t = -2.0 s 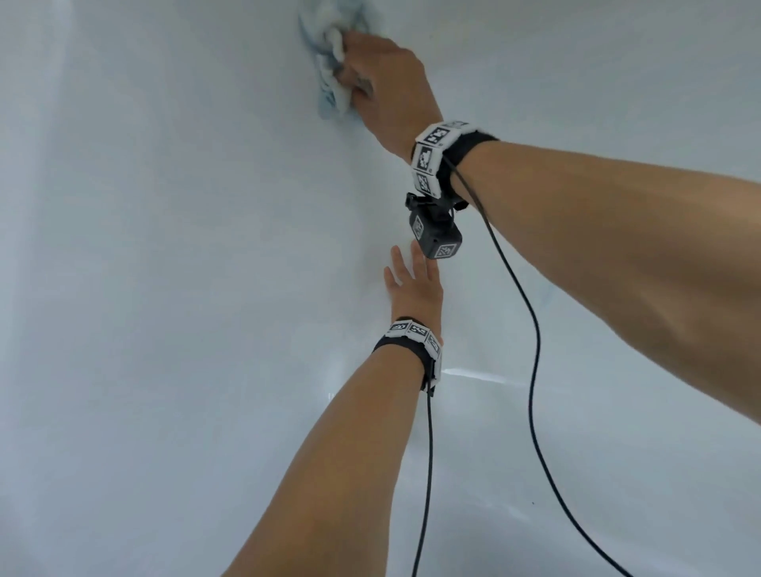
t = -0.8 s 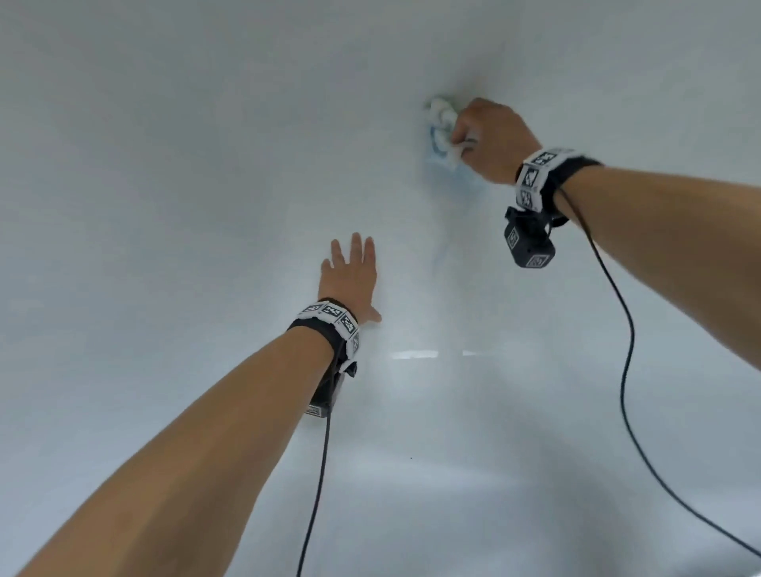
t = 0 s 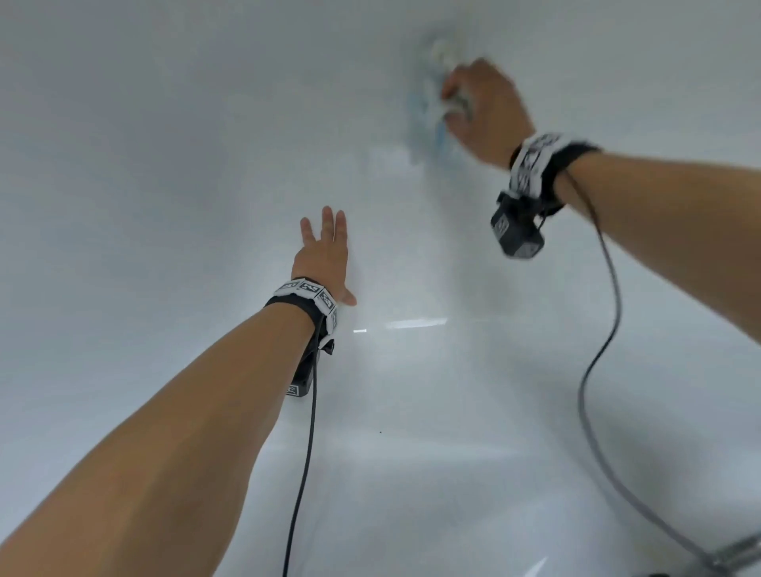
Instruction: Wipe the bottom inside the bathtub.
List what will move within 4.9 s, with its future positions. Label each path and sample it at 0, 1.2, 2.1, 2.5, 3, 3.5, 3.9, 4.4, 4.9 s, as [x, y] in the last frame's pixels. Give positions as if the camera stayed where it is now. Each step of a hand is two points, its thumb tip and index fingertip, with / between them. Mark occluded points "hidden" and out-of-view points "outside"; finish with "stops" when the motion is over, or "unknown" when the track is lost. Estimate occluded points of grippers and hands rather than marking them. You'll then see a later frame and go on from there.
light blue and white rag: [434, 93] [397, 244] [384, 199] [397, 188] [471, 97] [412, 271] [428, 165] [489, 101] [539, 90]
right hand: [455, 117]/[450, 101] [418, 250]/[412, 250] [406, 201]/[402, 184] [384, 215]/[399, 170] [466, 118]/[478, 107] [437, 276]/[418, 280] [429, 192]/[430, 173] [491, 125]/[491, 116] [535, 121]/[533, 111]

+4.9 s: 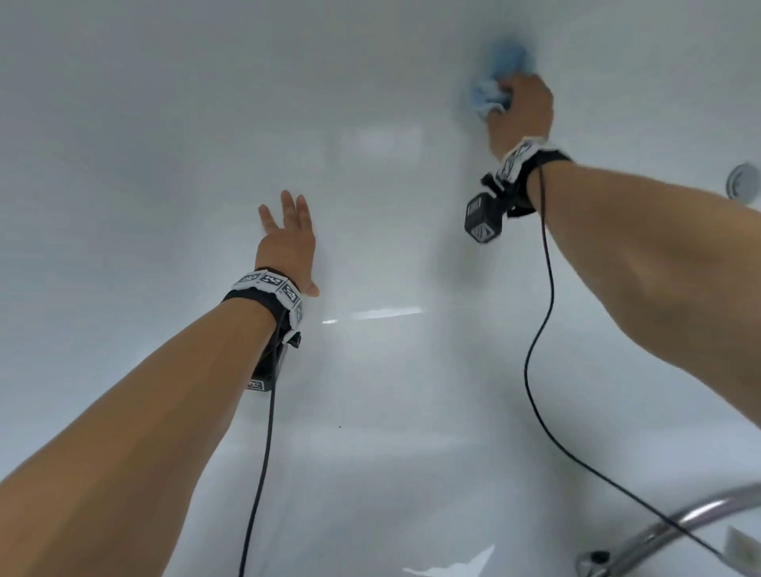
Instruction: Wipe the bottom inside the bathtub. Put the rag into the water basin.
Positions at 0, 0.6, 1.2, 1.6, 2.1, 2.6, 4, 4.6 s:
light blue and white rag: [499, 79] [499, 122] [385, 228] [471, 108] [492, 116] [346, 202] [299, 285] [45, 429]
left hand: [315, 294]/[297, 200] [316, 295]/[295, 200] [316, 295]/[297, 198] [314, 295]/[296, 198] [308, 290]/[298, 209] [288, 286]/[300, 217] [186, 282]/[192, 258] outside
right hand: [496, 111]/[494, 100] [505, 140]/[505, 129] [402, 240]/[396, 230] [462, 146]/[467, 115] [497, 141]/[491, 138] [362, 221]/[354, 213] [308, 284]/[315, 287] outside/[24, 396]

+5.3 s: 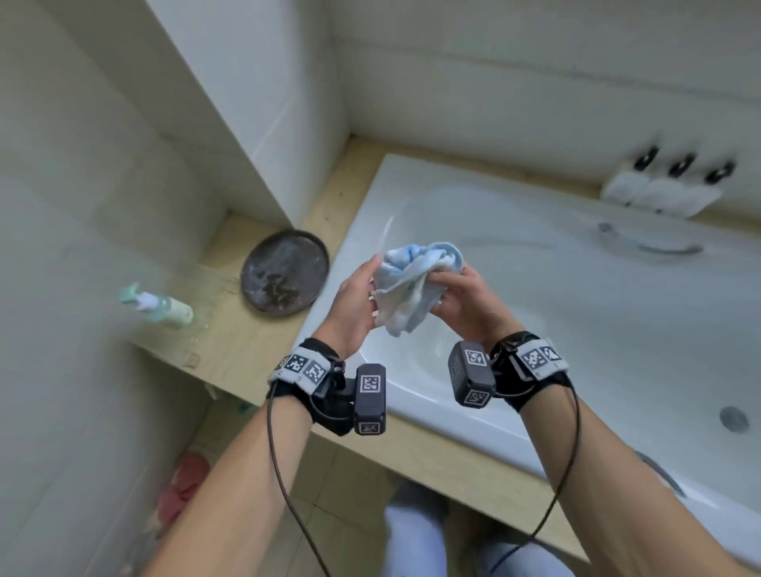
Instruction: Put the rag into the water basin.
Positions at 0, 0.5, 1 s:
light blue and white rag: [410, 283] [330, 241] [221, 220]
left hand: [383, 254]/[402, 263] [328, 281]/[330, 208] [217, 225]/[213, 209]
right hand: [425, 275]/[415, 256] [345, 244]/[346, 222] [284, 210]/[286, 205]

